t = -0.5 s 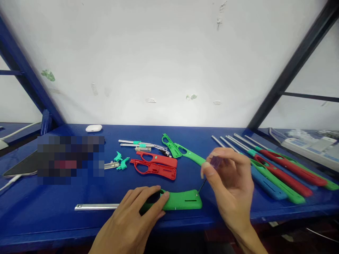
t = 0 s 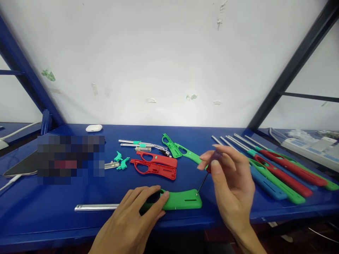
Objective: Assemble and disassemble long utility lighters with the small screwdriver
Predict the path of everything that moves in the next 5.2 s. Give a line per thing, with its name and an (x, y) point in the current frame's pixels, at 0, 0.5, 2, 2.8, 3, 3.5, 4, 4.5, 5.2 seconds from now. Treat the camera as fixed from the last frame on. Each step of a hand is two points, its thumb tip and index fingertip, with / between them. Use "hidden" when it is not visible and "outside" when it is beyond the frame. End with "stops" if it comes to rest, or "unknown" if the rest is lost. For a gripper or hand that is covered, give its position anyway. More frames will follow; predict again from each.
green utility lighter with metal nozzle: (164, 201) (164, 201) (158, 205) (155, 206) (154, 205) (145, 212) (148, 207) (161, 198) (158, 201)
small purple-handled screwdriver: (209, 171) (238, 159) hidden hidden hidden (216, 182) stops
left hand: (156, 209)/(168, 194) (156, 210)/(169, 195) (150, 208)/(160, 187) (126, 211)/(143, 199) (129, 207)/(142, 199) (108, 221)/(132, 217) (121, 210)/(138, 208) (123, 199)/(137, 189) (124, 203)/(143, 195)
right hand: (213, 162)/(215, 147) (240, 158)/(237, 141) (152, 189)/(152, 176) (167, 213)/(171, 203) (165, 211)/(179, 215) (164, 217)/(164, 203) (167, 210)/(166, 198) (175, 202)/(177, 188) (168, 215)/(172, 197)

